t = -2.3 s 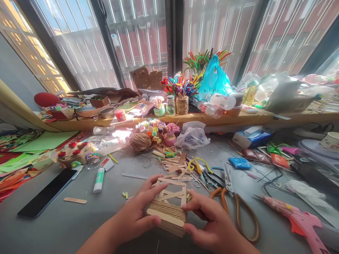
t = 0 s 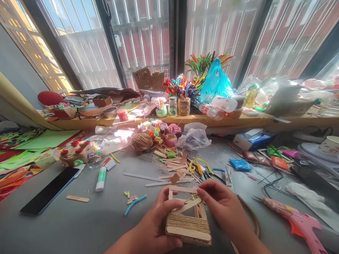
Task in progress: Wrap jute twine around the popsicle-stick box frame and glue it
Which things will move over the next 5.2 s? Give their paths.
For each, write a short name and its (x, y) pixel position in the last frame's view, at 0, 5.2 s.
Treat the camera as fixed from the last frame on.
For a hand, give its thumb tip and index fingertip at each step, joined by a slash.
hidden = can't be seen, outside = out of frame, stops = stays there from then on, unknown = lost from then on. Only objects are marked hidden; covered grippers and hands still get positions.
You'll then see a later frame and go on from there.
pink hot glue gun: (298, 219) (256, 222)
left hand: outside/(183, 204) outside/(186, 211)
right hand: (196, 188)/(197, 190) (235, 233)/(218, 214)

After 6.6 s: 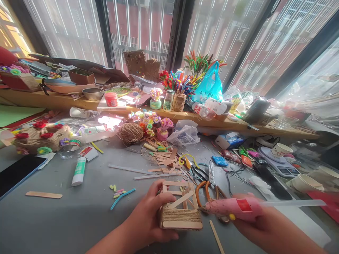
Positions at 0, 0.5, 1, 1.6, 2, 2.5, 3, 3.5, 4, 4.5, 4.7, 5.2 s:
popsicle-stick box frame wrapped in twine: (180, 208) (180, 207) (180, 208) (180, 209) (180, 209) (179, 210) (179, 210) (180, 209) (173, 207) (171, 206) (171, 206) (167, 204)
pink hot glue gun: (239, 209) (258, 198) (250, 201) hidden hidden hidden hidden hidden hidden hidden hidden (254, 205)
left hand: (179, 249)/(176, 202) (178, 248)/(176, 202) (177, 245)/(176, 201) (178, 250)/(177, 203) (178, 250)/(177, 203) (179, 248)/(176, 204) outside/(178, 199) outside/(178, 199) (174, 242)/(159, 201) (179, 236)/(166, 208) (177, 237)/(165, 209) (172, 240)/(161, 195)
right hand: (225, 216)/(210, 208) (249, 197)/(249, 208) (243, 197)/(251, 211) (197, 189)/(188, 190) (196, 186)/(187, 193) (187, 201)/(189, 201) (185, 200)/(196, 209) (184, 203)/(192, 212) (195, 207)/(200, 216) (203, 207)/(206, 216) (203, 206)/(196, 208) (196, 201)/(193, 210)

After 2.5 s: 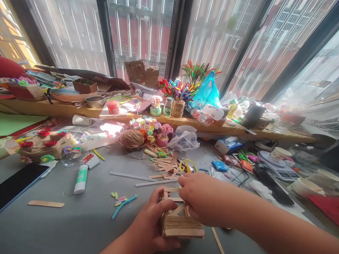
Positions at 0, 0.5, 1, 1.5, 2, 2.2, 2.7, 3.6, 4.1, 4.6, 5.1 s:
popsicle-stick box frame wrapped in twine: (181, 217) (181, 217) (182, 216) (175, 214) (173, 213) (173, 213) (170, 211) (169, 210) (168, 207) stops
left hand: outside/(178, 211) outside/(180, 205) outside/(180, 205) (177, 250)/(161, 208) (181, 244)/(168, 214) (180, 245)/(167, 216) (175, 248)/(163, 202) (162, 245)/(153, 196) (162, 236)/(154, 194) (160, 231)/(153, 194) (155, 219)/(159, 195)
right hand: (188, 208)/(190, 208) (187, 207)/(198, 215) (185, 209)/(194, 218) (197, 213)/(202, 223) (205, 213)/(208, 222) (204, 212)/(197, 215) (197, 207)/(195, 216) (194, 208)/(192, 216) (195, 206)/(191, 212) (187, 209)/(184, 214) (187, 206)/(182, 214)

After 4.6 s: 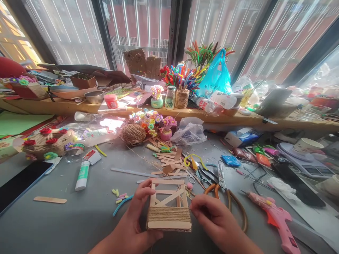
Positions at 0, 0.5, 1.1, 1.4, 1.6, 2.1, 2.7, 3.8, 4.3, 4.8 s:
popsicle-stick box frame wrapped in twine: (169, 207) (169, 205) (175, 208) (176, 212) (177, 210) (180, 214) (172, 210) (178, 212) (178, 217) (180, 213)
left hand: (160, 234)/(154, 192) (155, 219)/(159, 195) (163, 224)/(179, 206) (170, 243)/(188, 182) (175, 238)/(185, 180) (177, 244)/(163, 183) (161, 240)/(151, 185) (168, 240)/(170, 178) (168, 252)/(160, 187) (174, 245)/(173, 188)
right hand: (192, 210)/(188, 215) (191, 208)/(186, 215) (189, 209)/(185, 215) (184, 211)/(183, 215) (186, 210)/(184, 213) (199, 209)/(197, 215) (199, 211)/(196, 216) (201, 217)/(198, 220) (204, 216)/(200, 221) (200, 237)/(200, 216)

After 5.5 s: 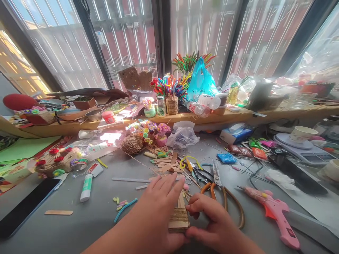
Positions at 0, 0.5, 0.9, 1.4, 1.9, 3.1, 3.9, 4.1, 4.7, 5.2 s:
popsicle-stick box frame wrapped in twine: (179, 210) (170, 209) (167, 210) (165, 211) (164, 211) (173, 211) (171, 211) stops
left hand: (180, 237)/(187, 185) (166, 234)/(158, 178) (159, 237)/(151, 185) (156, 240)/(151, 186) (155, 236)/(158, 203) (180, 242)/(183, 184) (162, 240)/(154, 185) (162, 239)/(154, 186) (161, 238)/(161, 208) (162, 237)/(162, 207)
right hand: (188, 239)/(189, 216) (199, 207)/(189, 207) (198, 208)/(188, 210) (197, 210)/(186, 213) (184, 237)/(181, 212) (182, 235)/(178, 213) (194, 205)/(186, 208) (194, 214)/(189, 210) (189, 239)/(183, 210) (190, 240)/(187, 209)

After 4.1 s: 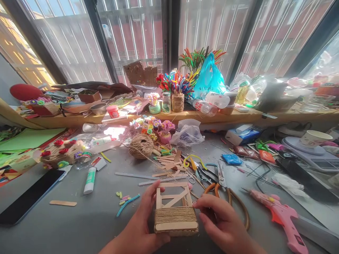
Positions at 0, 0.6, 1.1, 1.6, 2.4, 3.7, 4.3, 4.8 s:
popsicle-stick box frame wrapped in twine: (175, 210) (173, 210) (173, 209) (174, 210) (183, 209) (176, 209) (187, 212) (185, 213)
left hand: (166, 237)/(157, 183) (164, 236)/(165, 205) (165, 234)/(166, 205) (164, 238)/(163, 212) (183, 233)/(190, 184) (163, 236)/(165, 205) (191, 250)/(193, 186) (192, 241)/(188, 188)
right hand: (198, 213)/(193, 209) (193, 239)/(187, 209) (195, 240)/(192, 208) (196, 240)/(191, 213) (193, 241)/(187, 210) (196, 243)/(193, 212) (198, 244)/(191, 212) (199, 204)/(196, 209)

